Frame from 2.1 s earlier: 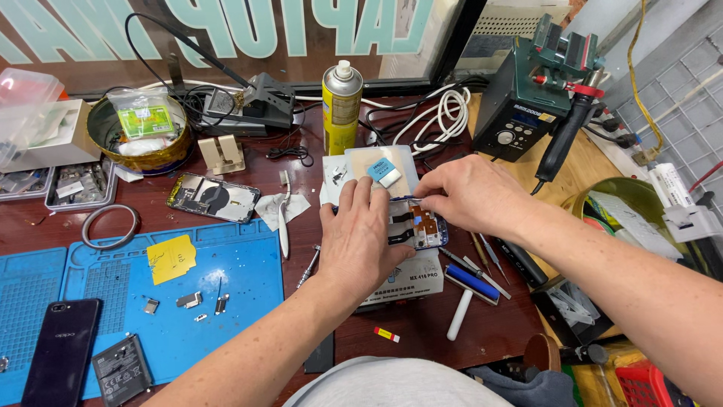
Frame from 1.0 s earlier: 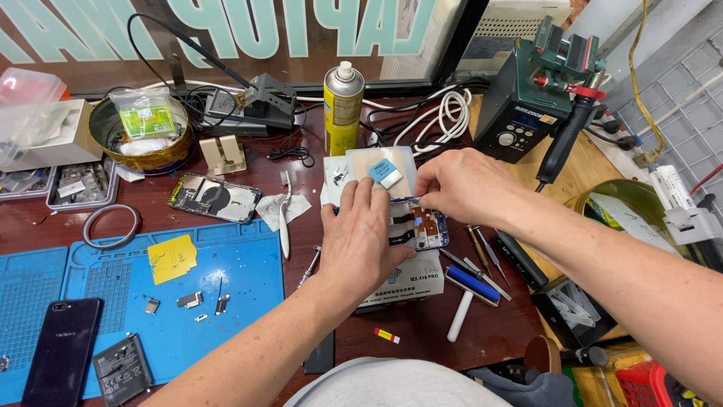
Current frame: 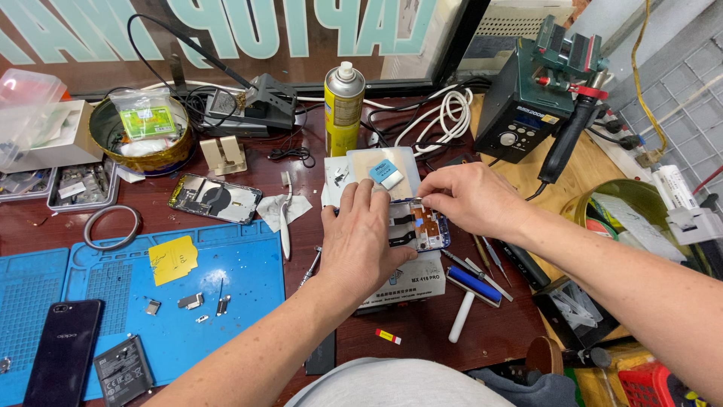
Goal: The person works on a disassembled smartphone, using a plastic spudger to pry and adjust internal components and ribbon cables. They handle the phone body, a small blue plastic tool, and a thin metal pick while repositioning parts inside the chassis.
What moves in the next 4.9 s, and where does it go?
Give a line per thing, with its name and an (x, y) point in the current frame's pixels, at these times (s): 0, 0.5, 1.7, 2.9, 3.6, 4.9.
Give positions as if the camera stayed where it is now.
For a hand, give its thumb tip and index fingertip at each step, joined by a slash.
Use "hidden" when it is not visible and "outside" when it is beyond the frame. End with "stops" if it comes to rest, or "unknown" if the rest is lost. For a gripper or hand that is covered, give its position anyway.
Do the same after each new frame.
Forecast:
curved metal tweezers: hidden (417, 182) (439, 179) (430, 172) (419, 187) hidden
left hand: (412, 261)/(383, 199) (413, 260)/(384, 208) (394, 159)/(396, 173) (416, 161)/(421, 171) (395, 258)/(376, 202) (395, 259)/(378, 201)
right hand: (426, 199)/(422, 194) (427, 187)/(418, 180) (443, 196)/(437, 182) (438, 187)/(426, 181) (420, 193)/(412, 188) (415, 200)/(412, 195)

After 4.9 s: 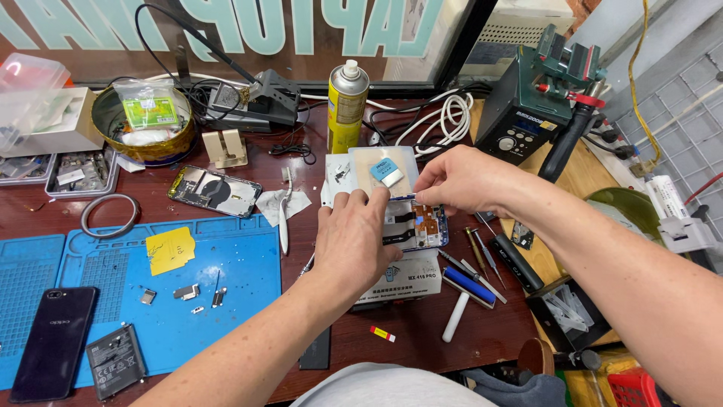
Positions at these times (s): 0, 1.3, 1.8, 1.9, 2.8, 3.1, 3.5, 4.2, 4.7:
curved metal tweezers: hidden hidden hidden hidden hidden hidden (432, 186) (445, 163) (452, 182)
small gold flex cable: hidden hidden hidden hidden hidden hidden (412, 188) (425, 156) (432, 177)
left hand: (396, 259)/(382, 202) (396, 258)/(381, 203) (396, 257)/(381, 200) (397, 257)/(382, 200) (397, 260)/(378, 211) (396, 259)/(375, 212) (396, 258)/(377, 201) (401, 157)/(418, 179) (416, 163)/(419, 181)
right hand: (418, 201)/(415, 196) (427, 201)/(427, 189) (431, 199)/(425, 188) (428, 197)/(426, 189) (432, 205)/(430, 197) (433, 201)/(431, 194) (443, 190)/(441, 184) (463, 176)/(459, 167) (468, 192)/(469, 179)

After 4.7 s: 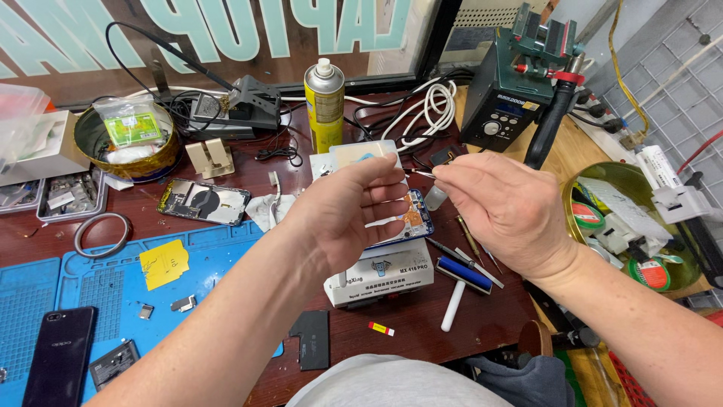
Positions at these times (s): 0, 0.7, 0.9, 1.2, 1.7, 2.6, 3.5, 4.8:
curved metal tweezers: (427, 174) (482, 136) (481, 139) (490, 134) (477, 145) (359, 189) (97, 257) (119, 252)
small gold flex cable: (408, 171) (428, 163) (427, 164) (431, 160) (421, 169) (272, 244) outside (8, 279)
left hand: (392, 158)/(398, 176) (407, 159)/(412, 173) (407, 155)/(416, 170) (380, 139)/(416, 164) (418, 182)/(406, 162) (283, 240)/(275, 244) outside outside
right hand: (445, 183)/(443, 170) (449, 149)/(442, 126) (448, 155)/(440, 130) (450, 153)/(446, 124) (441, 164)/(436, 136) (330, 191)/(321, 182) (68, 282)/(72, 274) (96, 274)/(101, 268)

